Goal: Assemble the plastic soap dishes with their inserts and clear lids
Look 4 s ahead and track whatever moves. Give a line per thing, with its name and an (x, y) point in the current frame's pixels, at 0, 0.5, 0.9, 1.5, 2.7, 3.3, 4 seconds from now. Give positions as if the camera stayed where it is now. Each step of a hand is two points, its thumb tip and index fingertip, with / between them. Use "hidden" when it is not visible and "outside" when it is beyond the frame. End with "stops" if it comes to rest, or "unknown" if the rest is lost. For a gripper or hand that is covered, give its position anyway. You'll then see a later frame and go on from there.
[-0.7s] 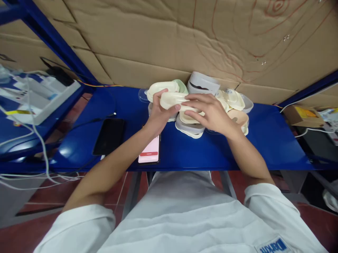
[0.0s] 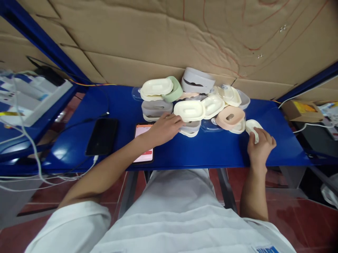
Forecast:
cream soap dish insert: (189, 134) (188, 139) (188, 148) (184, 153) hidden hidden hidden
cream soap dish insert: (189, 110) (189, 110) (189, 110) (200, 123) (216, 140) stops
gray soap dish: (190, 126) (186, 128) (184, 127) (184, 127) (186, 148) (187, 149) (188, 150)
left hand: (179, 128)/(184, 128) (175, 131)/(182, 130) (185, 163)/(188, 157) (181, 166)/(181, 164) (178, 164)/(184, 158) stops
right hand: (250, 133)/(249, 128) (191, 153)/(187, 142) (207, 153)/(199, 145) (207, 137)/(205, 131) (194, 164)/(189, 158) (178, 117)/(173, 113) unknown

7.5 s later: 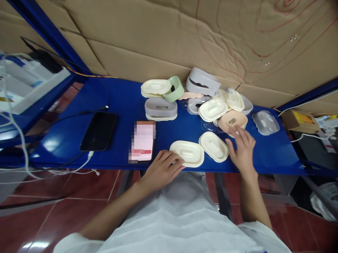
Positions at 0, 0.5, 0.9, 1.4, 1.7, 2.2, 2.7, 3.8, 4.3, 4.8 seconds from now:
cream soap dish insert: (214, 147) (214, 147) (219, 144) (221, 150) (221, 150) (221, 150) (221, 150) (221, 150) (223, 150) (201, 153)
cream soap dish insert: (187, 153) (190, 160) (193, 165) hidden hidden hidden hidden hidden hidden hidden
gray soap dish: (161, 108) (161, 108) (161, 108) (161, 108) (161, 108) (161, 108) (161, 108) (161, 108) (163, 108) (196, 135)
peach soap dish: (232, 122) (190, 146) (189, 152) (189, 153) (189, 154) (189, 155) (189, 155) (249, 139) (265, 144) (265, 144)
clear plastic lid: (210, 126) (210, 126) (210, 126) (210, 126) (210, 126) (205, 129) (189, 152) (252, 139) (267, 143) (267, 143)
left hand: (183, 166)/(183, 164) (183, 165)/(188, 152) (183, 165)/(186, 158) (183, 166)/(186, 161) (182, 166)/(186, 159) (183, 166)/(186, 162) (184, 166)/(188, 149) (184, 167)/(190, 152) (159, 116)/(163, 109) (190, 149)/(196, 145)
right hand: (226, 142)/(226, 132) (183, 167)/(179, 156) (221, 158)/(217, 146) (197, 170)/(191, 162) (216, 138)/(217, 126) (207, 138)/(206, 124) (192, 170)/(190, 150) (238, 154)/(261, 143) (232, 152)/(234, 140) (201, 157)/(212, 138)

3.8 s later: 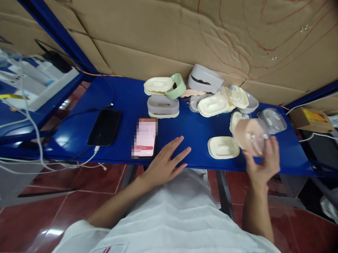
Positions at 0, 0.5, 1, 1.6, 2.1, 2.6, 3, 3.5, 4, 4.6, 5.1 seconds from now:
cream soap dish insert: (223, 148) (224, 147) (201, 149) hidden hidden hidden hidden hidden hidden hidden hidden
cream soap dish insert: (164, 115) (164, 115) (164, 115) (164, 115) (164, 115) (164, 115) (164, 115) (164, 115) (178, 120) (185, 135) (188, 140)
gray soap dish: (163, 105) (166, 105) (198, 132) (200, 142) (197, 147) (194, 149) (195, 150) (195, 152) (309, 157) (289, 147) (289, 147)
peach soap dish: (251, 136) (268, 141) stops
clear plastic lid: (255, 136) (270, 140) stops
clear plastic lid: (235, 93) (235, 93) (235, 93) (235, 93) (235, 93) (237, 118) (195, 147) (196, 150) (310, 155) (291, 145) (291, 145)
left hand: (184, 163)/(191, 148) (161, 113)/(165, 105) (190, 146)/(196, 141) (191, 154)/(197, 149) (188, 160)/(193, 154) (187, 161)/(189, 151) (188, 162)/(188, 139) (188, 163)/(189, 142) (186, 150)/(189, 134) (182, 151)/(189, 145) (182, 152)/(186, 151)
right hand: (240, 152)/(264, 140) (234, 150)/(236, 138) (202, 154)/(213, 135) (207, 156)/(204, 147) (222, 119)/(229, 105) (236, 130)/(241, 113) (203, 167)/(199, 152) (198, 168)/(195, 152) (289, 159)/(322, 155) (241, 136)/(238, 124) (212, 92)/(218, 74)

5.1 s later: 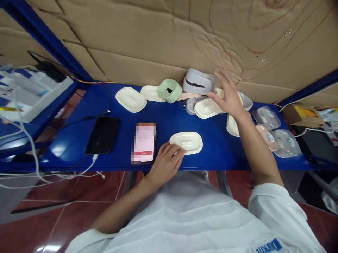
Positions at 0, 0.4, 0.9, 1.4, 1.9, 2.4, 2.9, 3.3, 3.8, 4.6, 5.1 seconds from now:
cream soap dish insert: (232, 125) (232, 125) (232, 125) (232, 125) (232, 125) (232, 125) (232, 125) (232, 125) (232, 125) (238, 130) (231, 140)
gray soap dish: (200, 79) (208, 98) (189, 144) (190, 145) (188, 148) (188, 149) (189, 149) (191, 151) (190, 150) (180, 128) (169, 115)
clear plastic lid: (217, 94) (217, 94) (217, 94) (217, 96) (221, 119) (209, 135) (209, 133) (209, 133) (209, 133) (209, 133) (198, 146)
clear plastic lid: (238, 120) (238, 120) (238, 120) (238, 120) (238, 120) (238, 120) (235, 120) (230, 126) (190, 148) (180, 126) (168, 112)
left hand: (181, 155)/(186, 153) (182, 157)/(187, 151) (184, 158)/(189, 153) (185, 159)/(189, 155) (184, 160)/(184, 158) (184, 160)/(185, 155) (185, 160)/(186, 157) (184, 162)/(188, 148) (185, 163)/(187, 142) (174, 138)/(173, 123) (195, 158)/(202, 150)
right hand: (208, 94)/(212, 77) (212, 115)/(210, 107) (198, 158)/(190, 151) (211, 104)/(219, 91) (225, 132)/(229, 116) (210, 149)/(214, 138) (229, 128)/(237, 119) (228, 136)/(234, 125) (197, 164)/(187, 154) (219, 145)/(222, 131) (223, 155)/(218, 148)

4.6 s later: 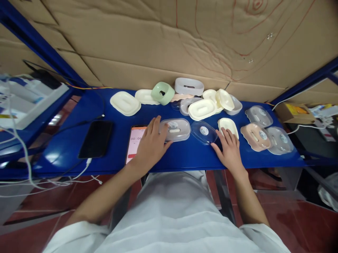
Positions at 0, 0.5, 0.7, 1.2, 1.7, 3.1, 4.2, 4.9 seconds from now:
cream soap dish insert: (228, 129) (222, 139) (215, 135) (211, 134) (213, 150) hidden hidden hidden
gray soap dish: (175, 130) (163, 117) stops
gray soap dish: (236, 106) (236, 106) (236, 106) (236, 105) (236, 107) (178, 154) (177, 154) (181, 158)
clear plastic lid: (204, 132) (192, 146) (178, 139) (180, 134) (180, 134) (180, 134) (179, 152) (182, 156)
clear plastic lid: (174, 128) (162, 114) stops
left hand: (168, 140)/(167, 125) (189, 159)/(196, 150) (181, 151)/(185, 140) (193, 156)/(204, 145) (202, 161)/(211, 158) (175, 168)/(174, 161) (177, 169)/(176, 151) (178, 170)/(176, 153)
right hand: (213, 145)/(216, 131) (217, 155)/(213, 148) (214, 148)/(209, 142) (229, 113)/(239, 103) (229, 111)/(238, 105) (192, 168)/(185, 156) (192, 168)/(185, 157) (189, 171)/(185, 155)

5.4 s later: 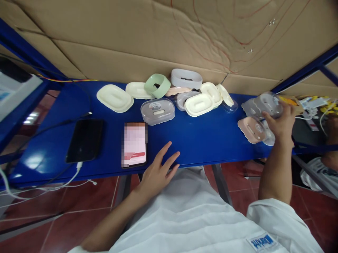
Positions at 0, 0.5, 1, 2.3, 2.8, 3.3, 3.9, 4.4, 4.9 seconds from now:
cream soap dish insert: (199, 105) (199, 105) (190, 128) hidden hidden hidden hidden hidden hidden
gray soap dish: (182, 101) (182, 101) (182, 101) (191, 129) (191, 129) (193, 129) (192, 133) (191, 133) (192, 138)
gray soap dish: (186, 79) (186, 79) (186, 79) (186, 79) (192, 82) (195, 110) stops
peach soap dish: (178, 91) (178, 91) (178, 91) (178, 91) (186, 93) (182, 90) stops
green soap dish: (157, 86) (157, 86) (157, 86) (155, 93) (150, 91) stops
clear plastic lid: hidden hidden hidden (192, 101) (192, 101) (191, 113) (190, 129) (191, 131) (192, 135)
left hand: (176, 164)/(179, 152) (174, 156)/(179, 145) (160, 121)/(163, 108) (161, 103)/(163, 92) (185, 95)/(180, 85) (184, 89)/(182, 80) (186, 139)/(188, 130) (185, 146)/(188, 138) (185, 149)/(188, 142)
right hand: (259, 109)/(277, 102) (240, 108)/(248, 95) (199, 137)/(193, 134) (195, 138)/(189, 134) (194, 140)/(189, 135) (196, 138)/(191, 130) (203, 140)/(201, 130) (199, 144)/(194, 132) (199, 149)/(195, 132)

